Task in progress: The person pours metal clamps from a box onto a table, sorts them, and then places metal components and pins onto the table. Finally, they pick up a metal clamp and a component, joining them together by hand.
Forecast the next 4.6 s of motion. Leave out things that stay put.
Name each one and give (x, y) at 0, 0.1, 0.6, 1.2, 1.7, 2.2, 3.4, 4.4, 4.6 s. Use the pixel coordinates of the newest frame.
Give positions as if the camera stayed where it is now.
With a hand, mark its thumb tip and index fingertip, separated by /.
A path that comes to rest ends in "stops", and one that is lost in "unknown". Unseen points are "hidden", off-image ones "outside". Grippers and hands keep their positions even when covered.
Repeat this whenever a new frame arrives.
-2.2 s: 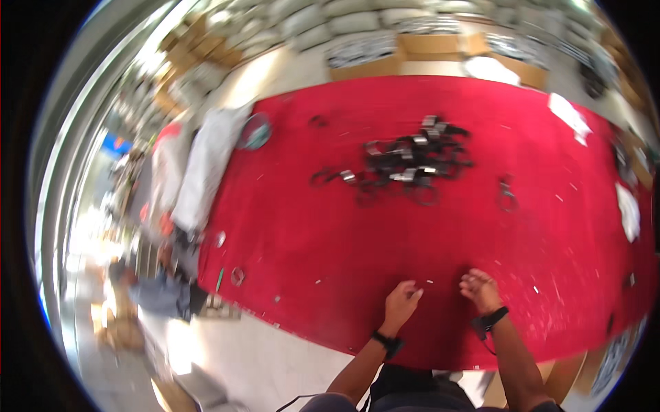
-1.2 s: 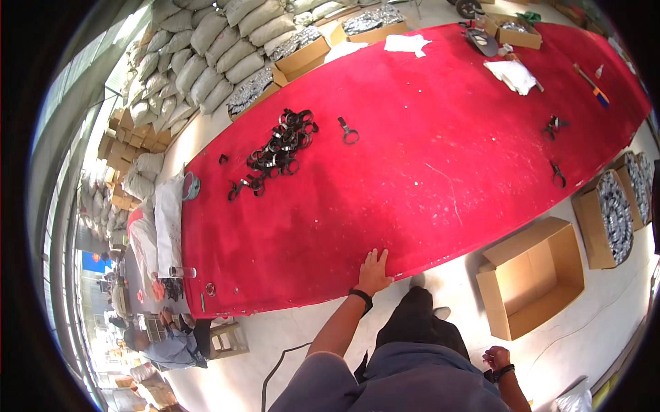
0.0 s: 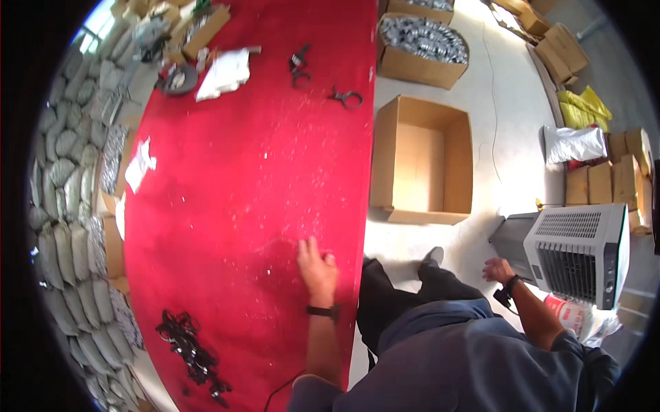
left hand: (329, 257)/(311, 240) (357, 252)/(333, 231) (363, 258)/(329, 235) (427, 197)/(415, 193) (483, 114)/(478, 116) (492, 103)/(487, 105) (466, 2)/(465, 3) outside outside
right hand: (485, 268)/(484, 264) (492, 274)/(490, 271) (516, 277)/(514, 281) (530, 169)/(531, 167) (543, 136)/(545, 139) (541, 94)/(542, 94) (505, 5)/(504, 5) outside outside

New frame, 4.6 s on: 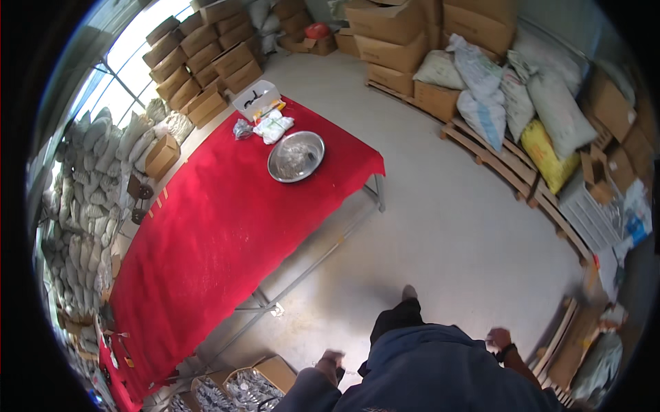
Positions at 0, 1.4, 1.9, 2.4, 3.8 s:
left hand: (344, 360)/(339, 361) (357, 136)/(356, 141) (340, 106)/(342, 110) (302, 91)/(303, 96) (179, 159)/(182, 161)
right hand: (487, 337)/(488, 337) (364, 75)/(366, 74) (308, 71)/(307, 73) (299, 66)/(300, 67) (199, 117)/(200, 118)

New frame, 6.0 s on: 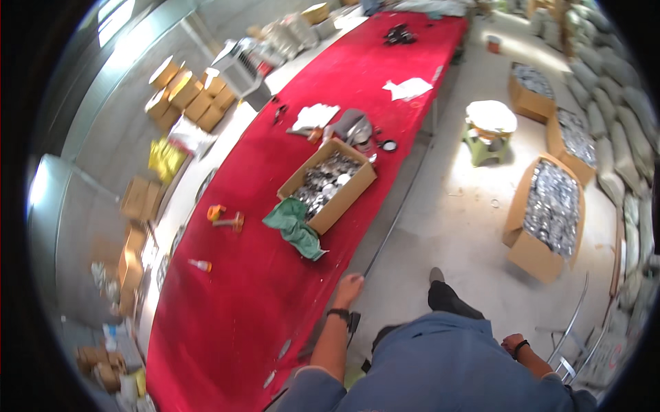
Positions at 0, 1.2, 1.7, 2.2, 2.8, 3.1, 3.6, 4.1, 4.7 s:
small cardboard box of flat metal components: (327, 185) (327, 183) (325, 167) (329, 184) (309, 164) (307, 123) (383, 63) (422, 48) (414, 61)
left hand: (362, 278)/(359, 276) (302, 235)/(298, 247) (301, 213)/(294, 208) (297, 220)/(293, 227) (270, 219)/(269, 232) (253, 168)/(249, 185) (325, 91)/(317, 98) (379, 70)/(372, 75) (382, 85)/(379, 91)
right hand: (500, 352)/(503, 349) (368, 193)/(376, 192) (370, 191)/(375, 189) (380, 206)/(372, 194) (358, 174)/(353, 166) (352, 141)/(342, 134) (421, 83)/(414, 84) (453, 69)/(450, 70) (436, 70)/(433, 70)

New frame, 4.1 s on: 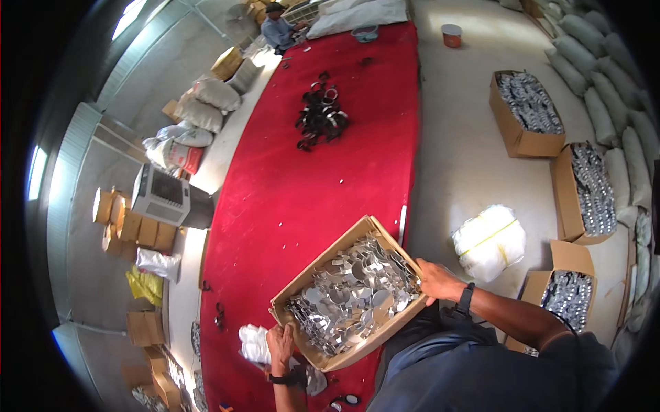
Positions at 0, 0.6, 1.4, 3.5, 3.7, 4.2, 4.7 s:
small cardboard box of flat metal components: (350, 294) (346, 243) (338, 246) (342, 240) (350, 244) (358, 237) (353, 219)
left hand: (290, 326)/(285, 339) (309, 269)/(308, 281) (313, 271)/(321, 277) (365, 275)/(370, 280) (368, 282)/(377, 286) (375, 278)/(382, 283) (353, 270)/(362, 274)
right hand: (422, 283)/(417, 273) (389, 213)/(384, 204) (507, 290)/(505, 289) (523, 194)/(522, 195) (510, 162)/(508, 164) (490, 131)/(490, 133) (456, 105)/(455, 106)

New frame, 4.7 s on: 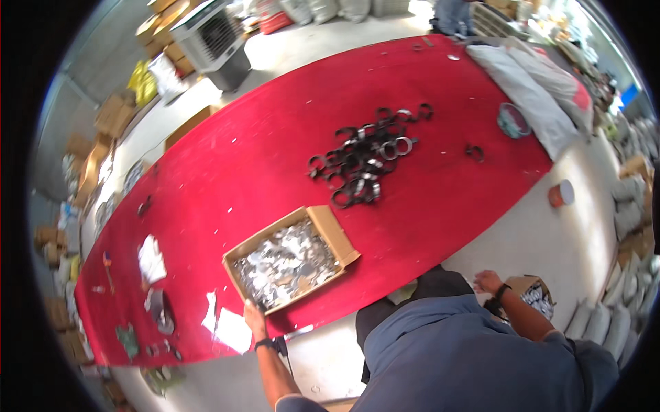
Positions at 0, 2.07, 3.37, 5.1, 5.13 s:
round plastic bowl of pins: (514, 121) (518, 151) (516, 158) stops
handful of small metal pins: hidden hidden (509, 164) (488, 186) (488, 186)
left hand: (243, 307)/(250, 310) (374, 315)/(366, 321) (392, 321)/(386, 326) (372, 369)/(373, 367) (371, 373)/(372, 371)
right hand: (473, 280)/(472, 278) (515, 172)/(513, 166) (505, 173)/(502, 172) (463, 207)/(460, 203) (455, 216)/(452, 212)

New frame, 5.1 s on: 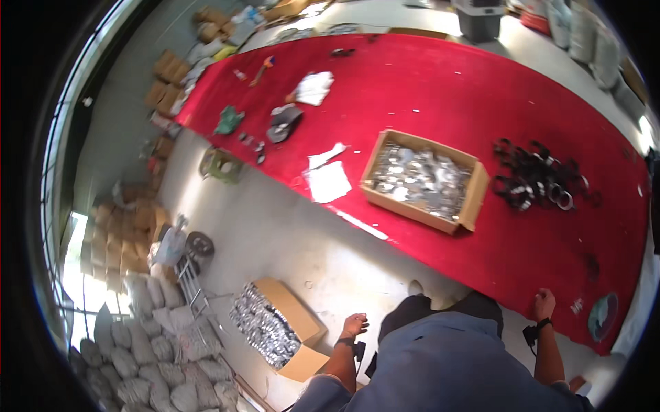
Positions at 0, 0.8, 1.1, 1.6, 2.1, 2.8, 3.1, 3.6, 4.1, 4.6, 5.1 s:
left hand: (365, 315)/(367, 314) (336, 304)/(339, 301) (320, 281)/(324, 280) (306, 228)/(307, 230) (324, 231)/(325, 234) (302, 263)/(303, 264) (282, 252)/(284, 252) (253, 222)/(255, 223) (224, 157)/(212, 152) (239, 128)/(236, 112) (217, 114)/(219, 109)
right hand: (539, 296)/(541, 291) (478, 271)/(477, 270) (468, 280)/(466, 280) (416, 314)/(414, 313) (428, 321)/(423, 323) (441, 287)/(439, 287) (414, 278)/(410, 278) (371, 271)/(374, 274) (338, 234)/(336, 231) (273, 261)/(274, 262) (259, 249)/(262, 250)

